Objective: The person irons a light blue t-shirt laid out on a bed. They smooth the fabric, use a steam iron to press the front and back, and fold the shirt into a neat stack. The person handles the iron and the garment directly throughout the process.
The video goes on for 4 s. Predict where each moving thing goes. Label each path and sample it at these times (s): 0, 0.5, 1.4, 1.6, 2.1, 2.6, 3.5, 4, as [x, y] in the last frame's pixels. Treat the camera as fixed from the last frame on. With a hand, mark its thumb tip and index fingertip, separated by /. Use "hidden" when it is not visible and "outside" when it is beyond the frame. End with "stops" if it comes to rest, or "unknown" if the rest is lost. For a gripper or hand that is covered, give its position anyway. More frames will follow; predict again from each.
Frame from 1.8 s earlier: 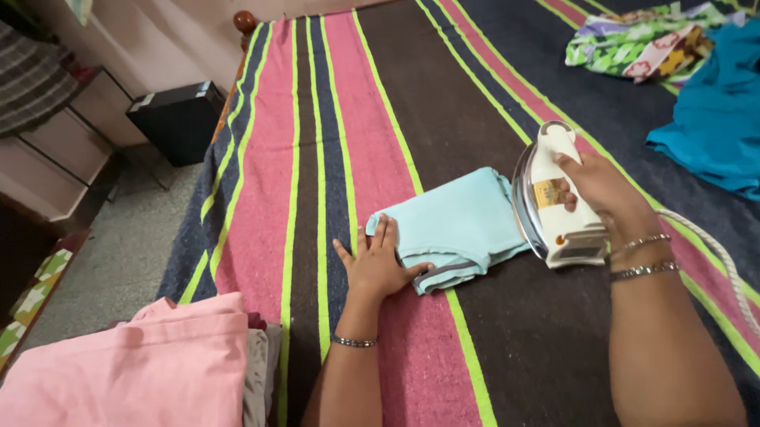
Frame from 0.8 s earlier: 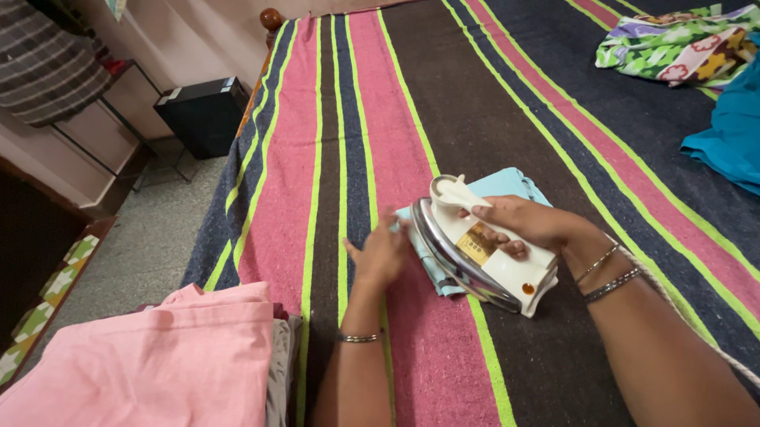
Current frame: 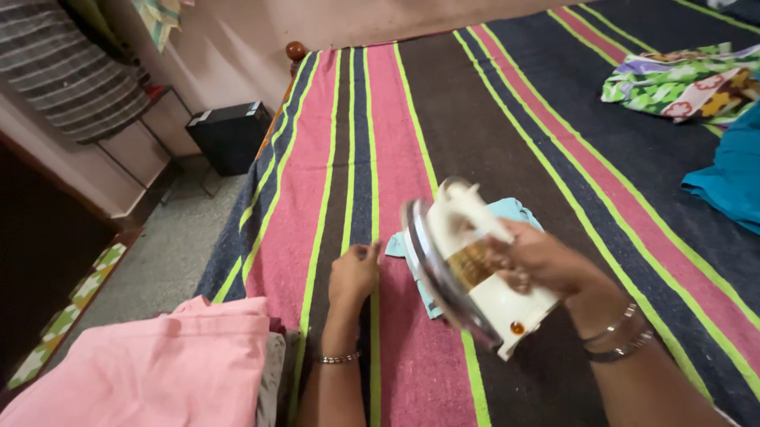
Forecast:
white clothes iron: [477, 266] [587, 191] [652, 188] [669, 189] [660, 193] [659, 197] [488, 220] [464, 245]
light blue t-shirt: [505, 219] [477, 259] [493, 246] [505, 227] [500, 270] [494, 251] [425, 238] [425, 238]
left hand: [378, 241]/[368, 255] [416, 264]/[391, 273] [426, 219]/[433, 221] [457, 194]/[459, 184] [437, 194]/[451, 173] [489, 321]/[488, 323] [381, 224]/[375, 217] [411, 246]/[395, 211]
right hand: [488, 236]/[469, 235] [583, 204]/[595, 168] [659, 180]/[676, 168] [676, 179]/[692, 166] [673, 181]/[679, 167] [670, 185]/[676, 174] [502, 195]/[484, 186] [461, 222]/[474, 204]

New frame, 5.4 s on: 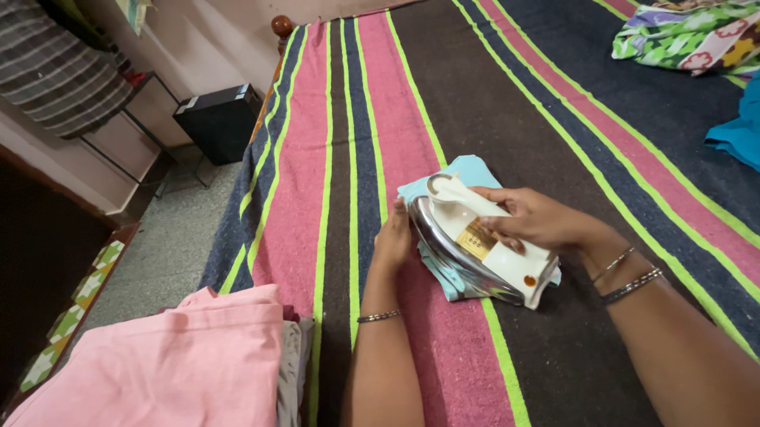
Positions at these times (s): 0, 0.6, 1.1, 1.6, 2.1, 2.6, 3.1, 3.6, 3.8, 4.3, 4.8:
white clothes iron: [481, 241] [507, 268] [558, 274] [569, 203] [486, 223] [468, 210] [470, 199] [508, 181] [526, 191] [548, 183] [540, 218]
left hand: [398, 201]/[408, 205] [340, 198]/[347, 193] [396, 198]/[391, 192] [472, 264]/[433, 207] [456, 274]/[415, 214] [454, 276]/[418, 214] [455, 277]/[419, 216] [454, 277]/[419, 216] [452, 276]/[418, 216] [452, 273]/[417, 215] [444, 256]/[417, 215]
right hand: [481, 225]/[465, 193] [515, 260]/[479, 228] [570, 252]/[533, 222] [571, 189]/[575, 149] [485, 213]/[485, 169] [474, 209]/[468, 159] [478, 198]/[475, 152] [517, 180]/[523, 136] [535, 185]/[543, 140] [572, 188]/[575, 145] [582, 225]/[553, 185]

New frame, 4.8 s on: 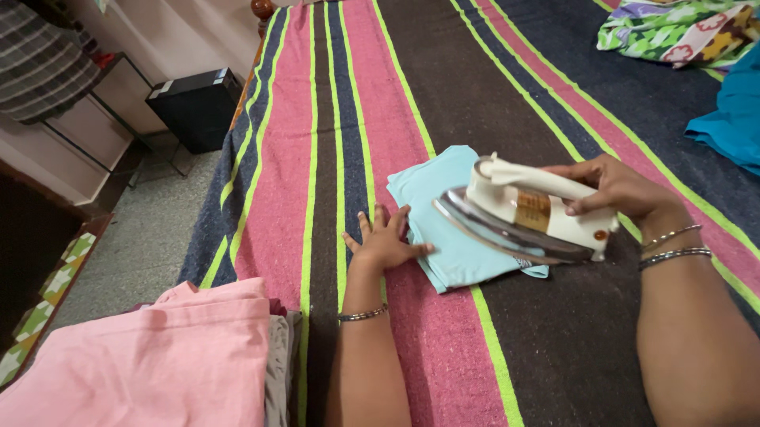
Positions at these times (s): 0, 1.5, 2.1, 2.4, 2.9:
white clothes iron: [528, 210] [432, 197] [507, 264] [508, 280] [638, 197]
left hand: [432, 249]/[405, 208] [366, 181]/[372, 180] [338, 181]/[353, 172] [350, 179]/[362, 171] [456, 205]/[447, 185]
right hand: [570, 217]/[542, 177] [429, 187]/[434, 154] [506, 260]/[486, 242] [480, 265]/[480, 265] [675, 187]/[665, 167]

